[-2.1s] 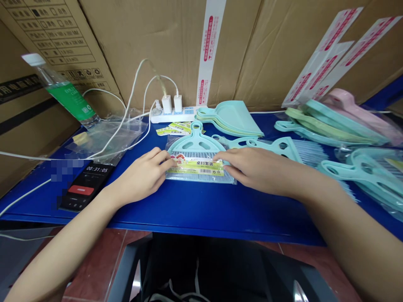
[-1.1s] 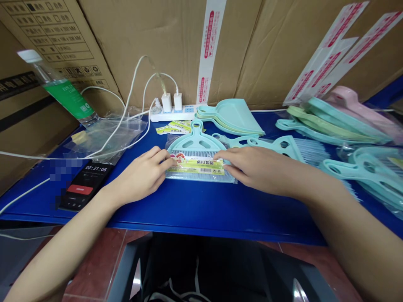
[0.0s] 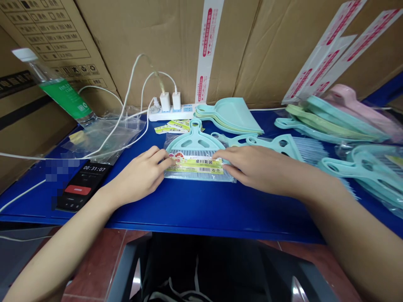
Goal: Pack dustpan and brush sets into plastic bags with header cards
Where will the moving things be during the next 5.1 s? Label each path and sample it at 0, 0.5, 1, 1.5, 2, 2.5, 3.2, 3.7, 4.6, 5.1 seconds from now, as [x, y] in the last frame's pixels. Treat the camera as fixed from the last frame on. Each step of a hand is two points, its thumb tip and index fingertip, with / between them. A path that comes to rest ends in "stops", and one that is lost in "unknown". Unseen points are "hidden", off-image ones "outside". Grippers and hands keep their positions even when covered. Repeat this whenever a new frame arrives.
right hand: [224, 164]/[215, 166] [225, 164]/[215, 164] [224, 164]/[216, 165] [224, 166]/[216, 167] [224, 166]/[216, 166] [225, 165]/[218, 169] [226, 161]/[215, 162] [224, 167]/[220, 176] [222, 164]/[228, 171] [224, 166]/[227, 171]

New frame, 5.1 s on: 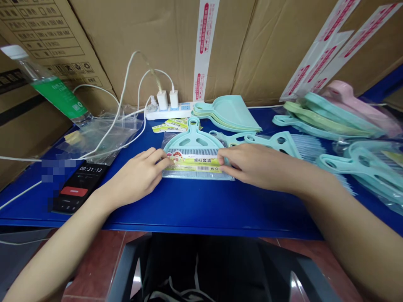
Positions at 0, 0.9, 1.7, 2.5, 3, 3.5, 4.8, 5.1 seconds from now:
right hand: [222, 165]/[225, 170] [222, 163]/[228, 171] [222, 163]/[227, 170] [220, 162]/[227, 172] [223, 163]/[237, 174] [223, 163]/[235, 174] [223, 163]/[231, 174] [222, 163]/[226, 173]

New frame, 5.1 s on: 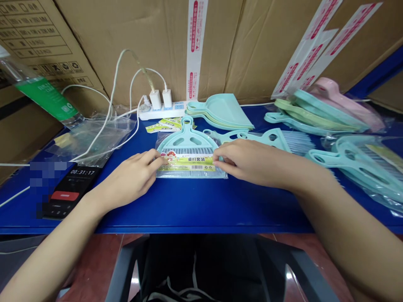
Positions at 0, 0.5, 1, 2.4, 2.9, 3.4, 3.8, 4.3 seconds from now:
right hand: [215, 162]/[220, 171] [214, 163]/[223, 171] [215, 163]/[223, 171] [216, 164]/[221, 170] [216, 164]/[221, 169] [217, 164]/[232, 175] [198, 166]/[190, 167] unknown

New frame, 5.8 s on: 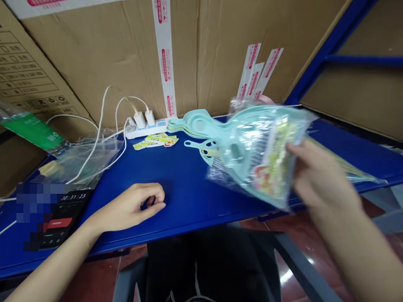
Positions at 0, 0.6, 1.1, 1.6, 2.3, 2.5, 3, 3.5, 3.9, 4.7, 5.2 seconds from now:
bagged mint dustpan and brush set: [259, 153] [284, 150] [307, 148] stops
mint dustpan: [198, 122] [198, 122] [198, 122] [201, 123] [176, 129] [162, 156] [176, 185] [173, 180] [178, 188] [184, 190] [184, 190]
mint hand brush: [247, 149] [247, 149] [247, 149] [244, 144] [243, 121] [217, 126] [170, 168] [168, 174] [169, 182] [173, 185] [174, 186]
left hand: [163, 201]/[156, 212] [165, 196]/[155, 206] [167, 188]/[164, 195] [201, 135]/[202, 138] [178, 143]/[176, 149] [155, 180]/[160, 182] [157, 202]/[163, 198] [144, 173]/[150, 177] [145, 173]/[153, 177] [150, 175]/[154, 182] [150, 175]/[155, 182]

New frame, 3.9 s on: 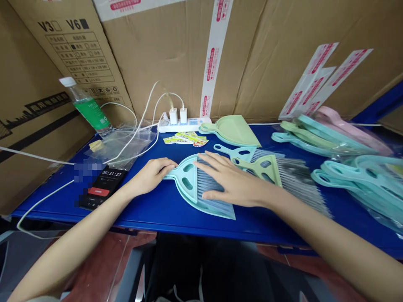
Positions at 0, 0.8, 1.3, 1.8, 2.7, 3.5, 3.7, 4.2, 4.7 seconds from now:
yellow header card: [192, 138] [192, 138] [192, 138] [192, 138] [192, 138] [192, 138] [191, 138] [207, 158] [213, 183]
left hand: [175, 165]/[180, 171] [179, 168]/[179, 176] [180, 168]/[181, 175] [179, 171]/[181, 177] [177, 169]/[177, 176] stops
right hand: [197, 196]/[190, 166] [193, 209]/[191, 166] [193, 208]/[190, 169] [193, 208]/[189, 170] [201, 197]/[199, 165] [207, 140]/[204, 147] [205, 138]/[203, 146] [216, 177]/[214, 181] [206, 199]/[200, 162]

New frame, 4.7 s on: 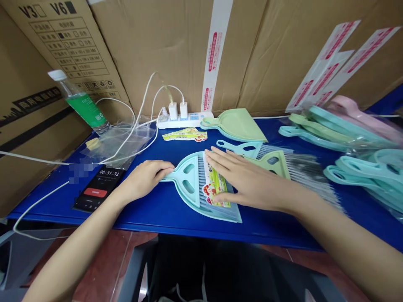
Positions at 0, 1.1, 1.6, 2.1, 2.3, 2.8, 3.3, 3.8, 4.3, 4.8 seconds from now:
light green hand brush: [278, 165] [278, 165] [278, 165] [278, 165] [278, 165] [278, 165] [285, 180] [284, 179] [281, 175] [278, 173]
right hand: [209, 200]/[201, 159] [209, 210]/[203, 164] [207, 200]/[201, 163] [207, 201]/[201, 164] [208, 201]/[202, 162] [230, 164]/[217, 139] [247, 164]/[241, 157] [250, 158]/[247, 161] [250, 153]/[245, 154] [245, 152]/[238, 149]

